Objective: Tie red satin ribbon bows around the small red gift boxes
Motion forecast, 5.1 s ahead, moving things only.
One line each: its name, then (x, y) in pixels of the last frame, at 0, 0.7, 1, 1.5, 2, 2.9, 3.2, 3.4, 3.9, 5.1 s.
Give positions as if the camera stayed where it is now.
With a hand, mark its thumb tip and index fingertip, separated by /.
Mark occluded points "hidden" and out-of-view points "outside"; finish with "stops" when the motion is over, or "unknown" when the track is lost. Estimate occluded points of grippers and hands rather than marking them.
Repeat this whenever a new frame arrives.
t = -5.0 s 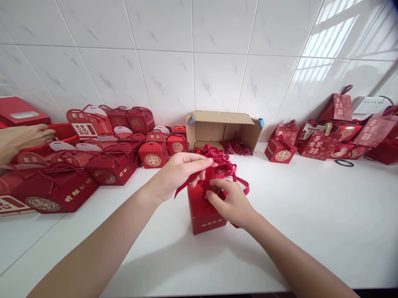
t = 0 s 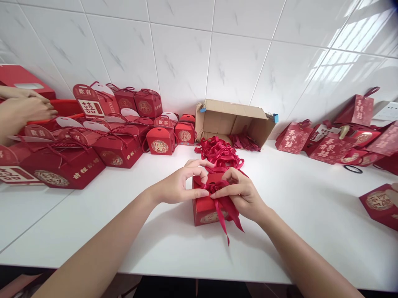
small red gift box: (210, 207) (211, 209) (211, 209) (209, 209) (210, 208) (214, 207) (214, 208) (215, 208) (215, 208) (216, 215)
left hand: (208, 194)/(201, 189) (211, 180)/(199, 185) (215, 182)/(197, 184) (217, 182)/(196, 182) (217, 184)/(197, 185) (213, 186)/(203, 187) (212, 188)/(209, 186) (213, 189)/(212, 186) (214, 189)/(212, 186) (212, 192)/(208, 193)
right hand: (227, 189)/(212, 198) (229, 190)/(213, 202) (227, 184)/(223, 181) (230, 179)/(223, 182) (232, 178)/(227, 182) (230, 179)/(227, 176) (223, 189)/(222, 176) (223, 186)/(224, 176) (234, 184)/(231, 182) (230, 198)/(234, 204)

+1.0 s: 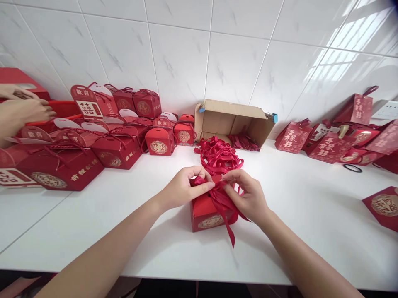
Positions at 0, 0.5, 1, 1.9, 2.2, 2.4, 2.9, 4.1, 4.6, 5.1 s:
small red gift box: (210, 210) (209, 210) (210, 209) (213, 209) (214, 209) (214, 210) (214, 210) (215, 216) stops
left hand: (214, 184)/(196, 185) (216, 183)/(195, 184) (216, 185)/(197, 186) (213, 187)/(203, 188) (211, 189)/(209, 187) (212, 190)/(212, 187) (213, 190)/(211, 187) (211, 194)/(207, 194) (214, 195)/(203, 192) (215, 191)/(213, 174)
right hand: (227, 185)/(223, 182) (230, 179)/(222, 183) (232, 179)/(227, 183) (230, 179)/(227, 177) (222, 190)/(221, 177) (223, 187)/(223, 177) (233, 185)/(230, 183) (230, 199)/(234, 205) (238, 187)/(239, 199) (228, 190)/(233, 194)

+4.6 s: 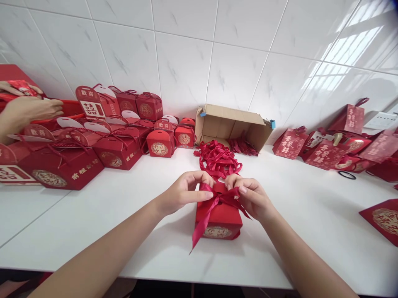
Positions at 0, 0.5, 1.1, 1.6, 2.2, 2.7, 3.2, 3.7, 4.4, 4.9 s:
small red gift box: (218, 217) (217, 217) (219, 221) (217, 219) (217, 219) (216, 219) (217, 218) (216, 218) (215, 224) (213, 216)
red satin ribbon: (218, 197) (219, 199) (220, 204) (216, 201) (218, 200) (224, 200) (223, 200) (225, 200) (224, 203) (215, 198)
left hand: (214, 195)/(203, 193) (215, 192)/(213, 176) (216, 193)/(215, 186) (212, 187)/(209, 181) (216, 191)/(214, 186) (223, 200)/(220, 202) (219, 203)/(216, 196) (221, 202)/(217, 199) (222, 206)/(217, 207) (213, 176)/(216, 178)
right hand: (237, 189)/(238, 201) (228, 192)/(233, 196) (227, 189)/(231, 183) (229, 205)/(226, 193) (230, 191)/(225, 189) (232, 189)/(230, 185) (234, 183)/(233, 182) (233, 182)/(232, 185) (241, 172)/(244, 180) (239, 176)/(238, 181)

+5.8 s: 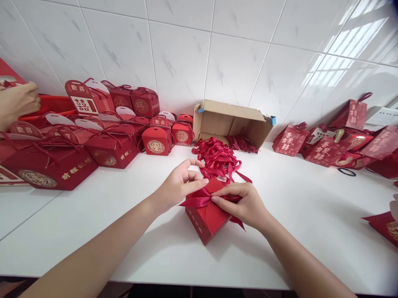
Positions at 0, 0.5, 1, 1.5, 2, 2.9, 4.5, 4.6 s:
small red gift box: (209, 215) (208, 215) (209, 214) (275, 162) (306, 172) stops
red satin ribbon: (208, 198) (208, 197) (208, 195) (290, 142) (314, 162) stops
bunch of red ribbons: (216, 157) (216, 157) (216, 157) (216, 157) (216, 157) (217, 161) (224, 114) (216, 124)
red satin ribbon: hidden hidden hidden hidden hidden hidden (372, 167) (332, 213)
left hand: (209, 180)/(205, 169) (209, 178)/(201, 175) (194, 160)/(193, 159) (198, 168)/(194, 162) (200, 171)/(197, 165) (179, 171)/(166, 160) (194, 150)/(192, 144) (194, 151)/(192, 144)
right hand: (214, 199)/(211, 199) (214, 196)/(211, 199) (215, 199)/(212, 198) (299, 151)/(300, 147) (253, 164)/(252, 155) (210, 184)/(218, 171) (215, 166)/(216, 159) (215, 166)/(216, 159)

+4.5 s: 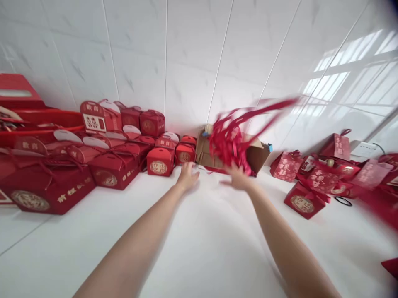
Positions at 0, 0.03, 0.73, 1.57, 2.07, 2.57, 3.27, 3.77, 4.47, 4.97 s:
bunch of red ribbons: (230, 141) (222, 149) (223, 168) stops
red satin ribbon: (376, 205) (347, 254) (210, 275) hidden hidden hidden (237, 159) (189, 143) (222, 156) (232, 180)
left hand: (198, 173)/(197, 166) (198, 173)/(197, 166) (200, 179)/(202, 173) (200, 180)/(204, 171) (200, 180)/(203, 172) (207, 188)/(209, 186) (231, 164)/(224, 172) (181, 140)/(172, 154) (218, 153)/(207, 168) (179, 153)/(173, 151)
right hand: (219, 190)/(220, 183) (219, 190)/(220, 183) (206, 202)/(206, 196) outside outside unknown

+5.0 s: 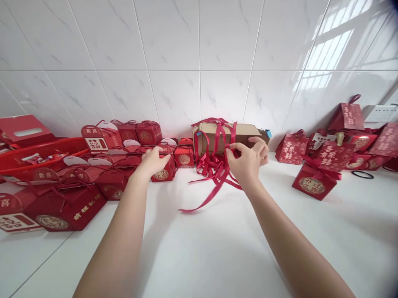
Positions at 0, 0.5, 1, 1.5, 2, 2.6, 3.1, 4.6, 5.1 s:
red satin ribbon: (223, 175) (232, 150) (221, 162) (249, 168) (222, 207) (223, 206) (223, 206) (237, 169) (240, 191)
small red gift box with cord handle: (163, 168) (173, 177) (195, 198) (195, 198) (195, 198) (199, 198) (200, 199) (215, 195) (220, 197)
right hand: (227, 149)/(227, 150) (242, 142)/(244, 143) (229, 159)/(227, 161) (258, 165)/(250, 154) (211, 171)/(212, 178) (218, 180)/(231, 187) (215, 181)/(228, 187) (249, 140)/(244, 148) (222, 182)/(232, 178)

